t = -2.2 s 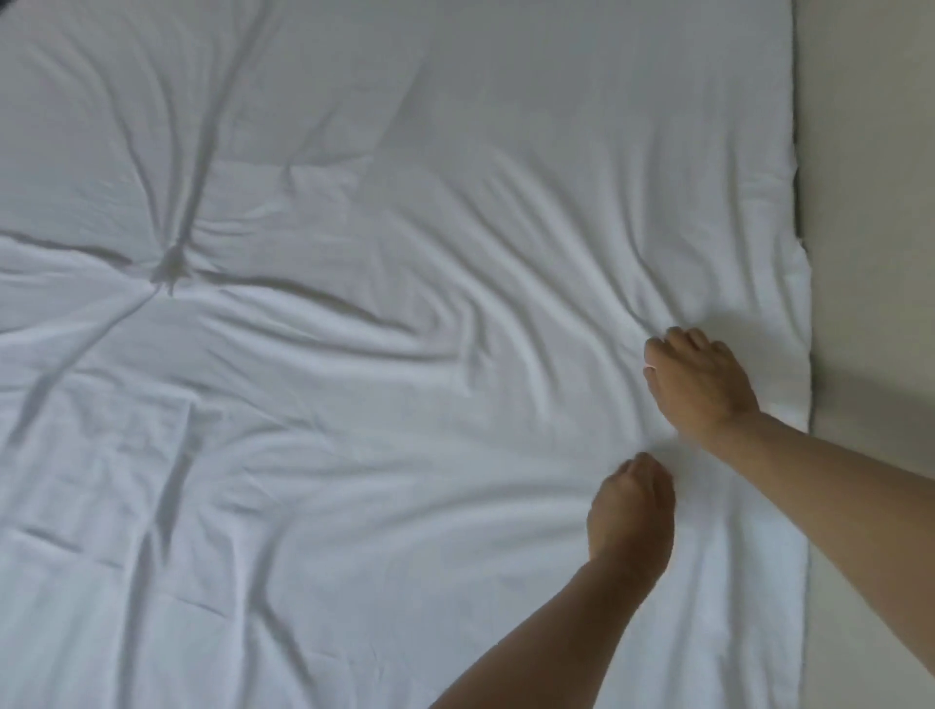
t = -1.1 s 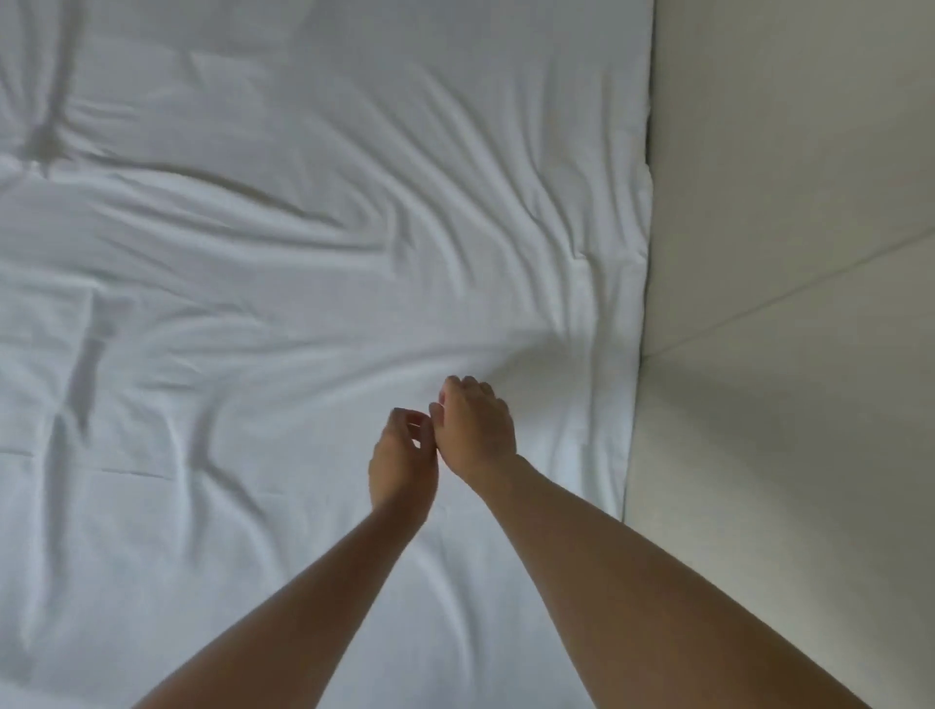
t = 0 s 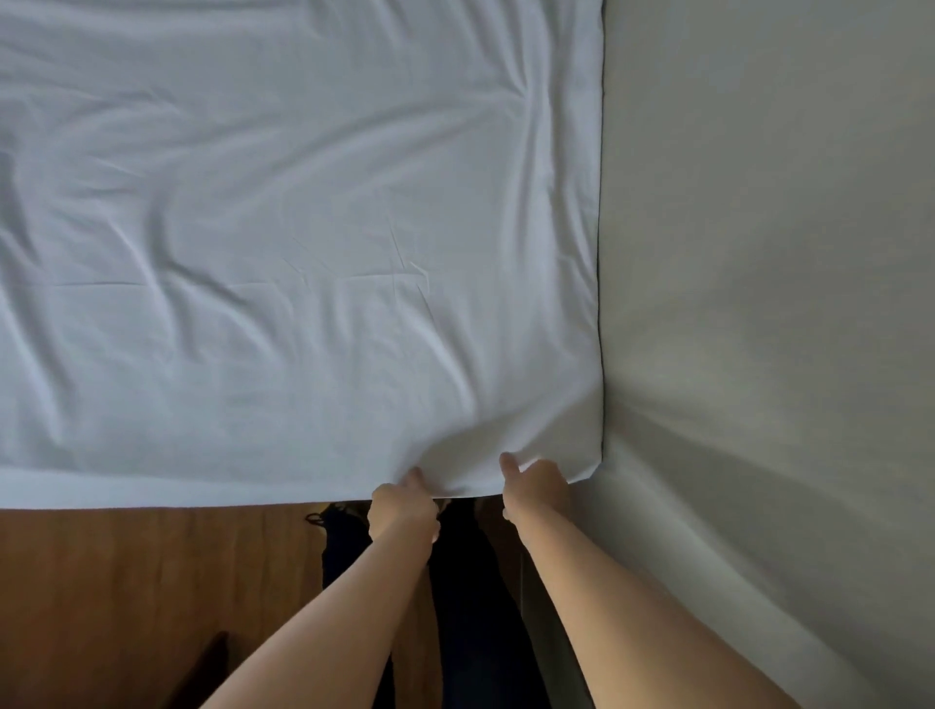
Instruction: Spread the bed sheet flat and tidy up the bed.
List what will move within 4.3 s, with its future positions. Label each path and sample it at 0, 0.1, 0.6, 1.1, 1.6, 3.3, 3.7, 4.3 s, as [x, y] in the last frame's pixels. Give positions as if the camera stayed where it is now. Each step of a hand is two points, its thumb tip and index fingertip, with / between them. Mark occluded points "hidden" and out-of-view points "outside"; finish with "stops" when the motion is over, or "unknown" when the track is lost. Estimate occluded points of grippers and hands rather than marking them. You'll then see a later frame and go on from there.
white bed sheet: [307, 241] [306, 243] [290, 246] [271, 238] [275, 241] [59, 58] [59, 58] outside
left hand: [412, 469]/[419, 497] [414, 475]/[426, 495] [417, 490]/[430, 504] [416, 488]/[429, 502] [417, 500]/[430, 517] unknown
right hand: [504, 453]/[515, 482] [504, 462]/[508, 486] [516, 471]/[510, 497] [512, 473]/[502, 502] [452, 465]/[445, 486] unknown

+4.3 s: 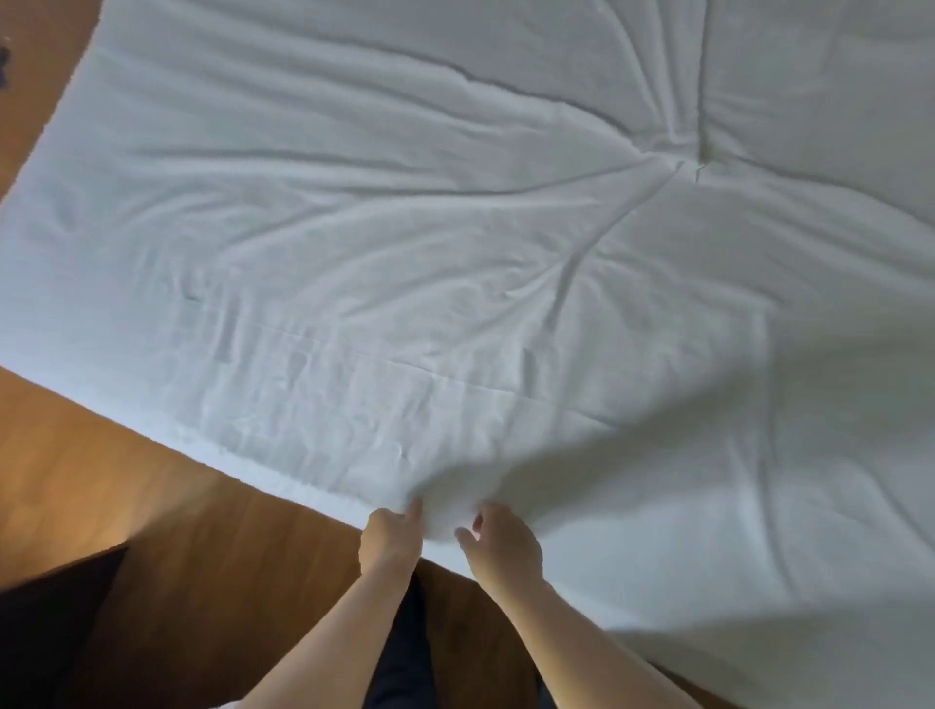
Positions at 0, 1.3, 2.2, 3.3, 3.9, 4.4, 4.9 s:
white bed sheet: [526, 270] [488, 327] [451, 318] [424, 314] [565, 223] stops
left hand: [416, 493]/[415, 537] [356, 491]/[360, 530] [307, 525]/[316, 533] [267, 493]/[270, 518] [328, 439]/[317, 456] [342, 368]/[331, 391] [277, 328]/[270, 351]
right hand: [458, 521]/[478, 515] [411, 578]/[444, 562] [421, 561]/[421, 581] [383, 556]/[378, 580] [375, 444]/[386, 459] [381, 378]/[378, 403] [306, 337]/[298, 364]

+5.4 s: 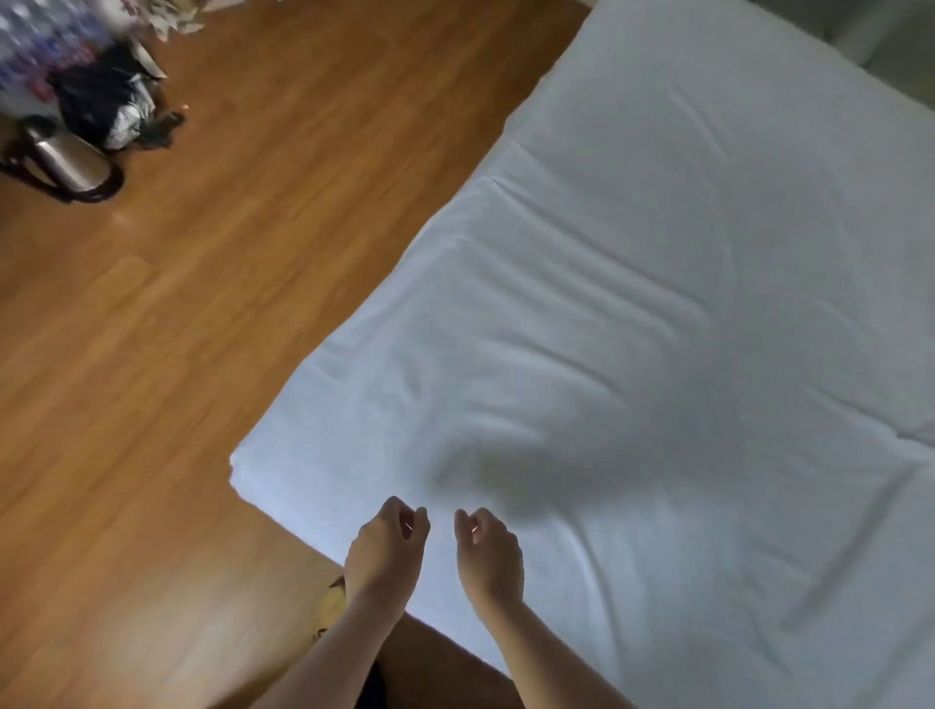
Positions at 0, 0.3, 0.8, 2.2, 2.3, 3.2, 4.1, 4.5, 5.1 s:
white bed sheet: [687, 373] [687, 373] [687, 373] [665, 201] [659, 211] [633, 183] [676, 197] [647, 196] [663, 198]
left hand: [419, 505]/[413, 528] [266, 419]/[259, 440] [283, 306]/[272, 314] [534, 131]/[505, 135] [531, 138]/[509, 140] [542, 119]/[532, 120] [551, 96]/[529, 100] [541, 92]/[532, 92] [558, 80]/[544, 79]
right hand: [463, 509]/[461, 534] [339, 422]/[344, 443] [325, 367]/[339, 360] [493, 191]/[480, 176] [492, 196]/[483, 174] [489, 181]/[481, 171] [480, 208]/[460, 187] [467, 212]/[453, 197] [453, 237]/[439, 224]

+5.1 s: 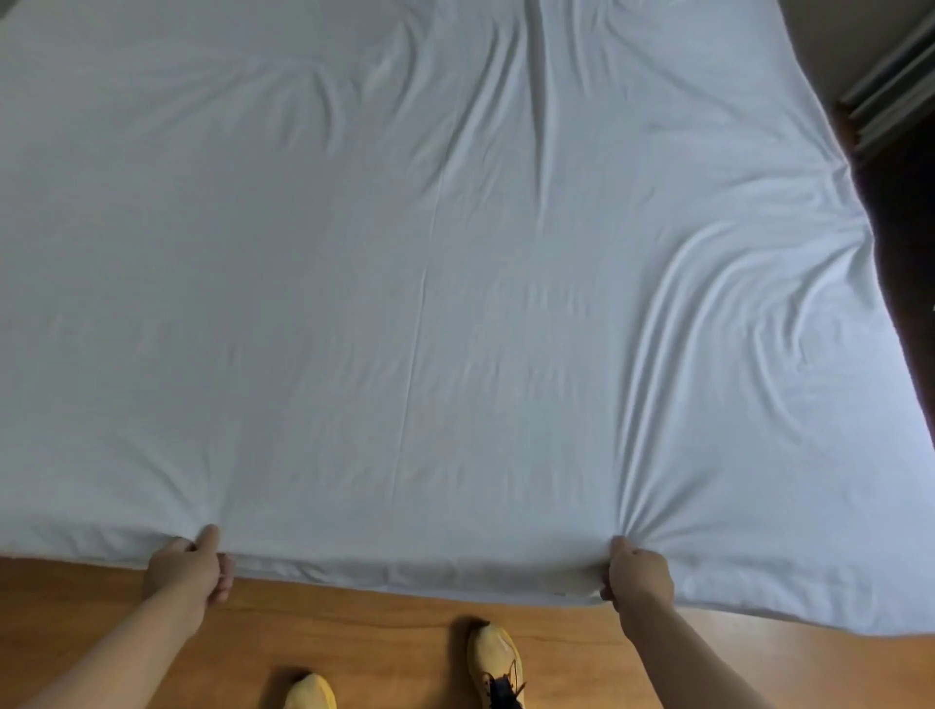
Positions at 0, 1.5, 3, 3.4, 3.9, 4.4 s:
white bed sheet: [446, 300] [441, 239] [304, 266] stops
left hand: [211, 532]/[222, 559] [390, 523]/[373, 523] outside outside outside outside
right hand: [625, 546]/[609, 577] [510, 557]/[515, 542] [10, 542]/[26, 547] outside outside outside

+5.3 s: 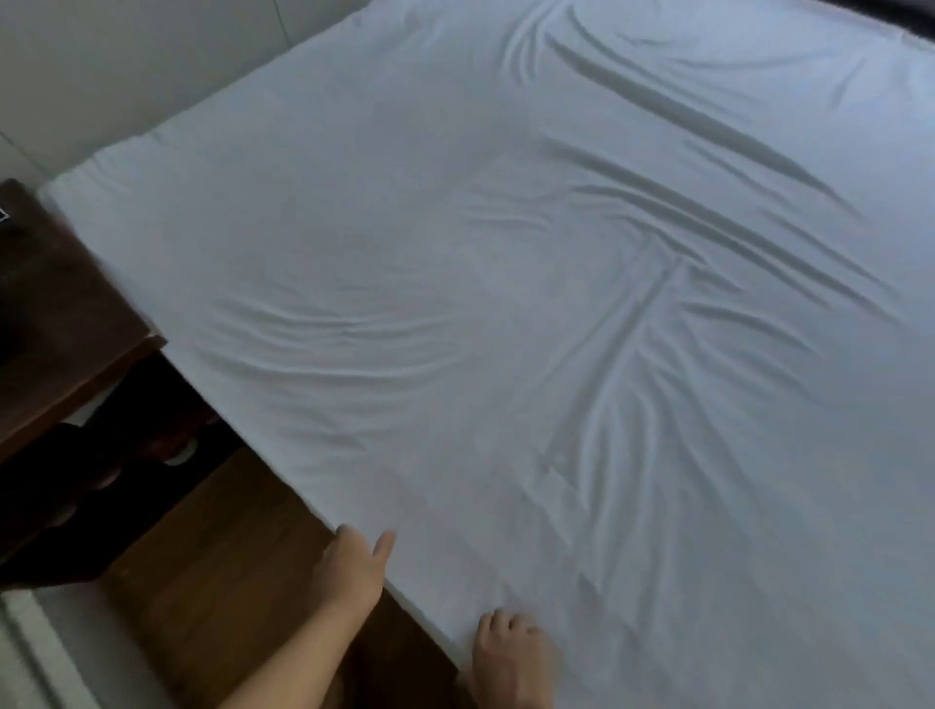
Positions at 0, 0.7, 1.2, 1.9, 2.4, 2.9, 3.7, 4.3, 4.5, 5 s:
white bed sheet: [570, 307] [504, 361] [511, 374] [520, 384] hidden hidden [452, 333] [399, 313] [388, 310] [436, 341]
left hand: [388, 528]/[363, 551] [347, 537]/[337, 545] [381, 504]/[346, 499] [371, 517]/[380, 521] unknown
right hand: outside/[503, 683] outside [447, 591]/[475, 631] [437, 611]/[446, 639] unknown

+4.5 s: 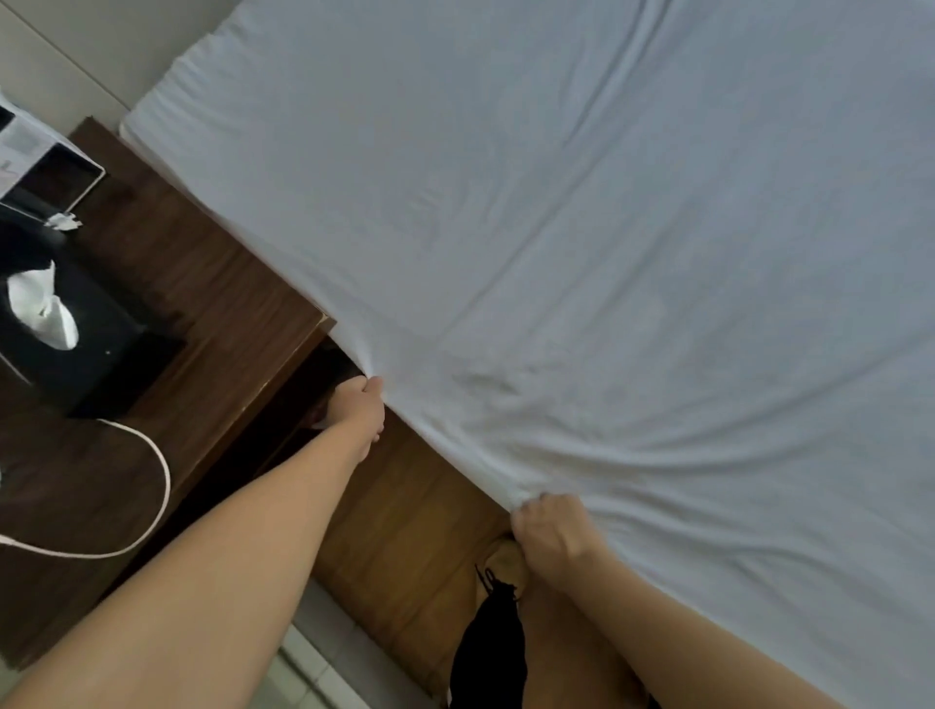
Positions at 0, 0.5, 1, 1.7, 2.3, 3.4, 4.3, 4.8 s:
white bed sheet: [606, 263] [684, 305] [768, 368] [833, 426] [884, 417] outside outside outside
left hand: [370, 379]/[380, 390] [420, 404]/[417, 453] [584, 541]/[588, 562] [669, 609]/[680, 644] [658, 642]/[669, 676] [712, 644]/[721, 674] [789, 702]/outside outside
right hand: [533, 514]/[532, 524] [655, 562]/[613, 600] [686, 637]/[668, 632] [754, 679]/[729, 684] [749, 706]/outside outside outside outside

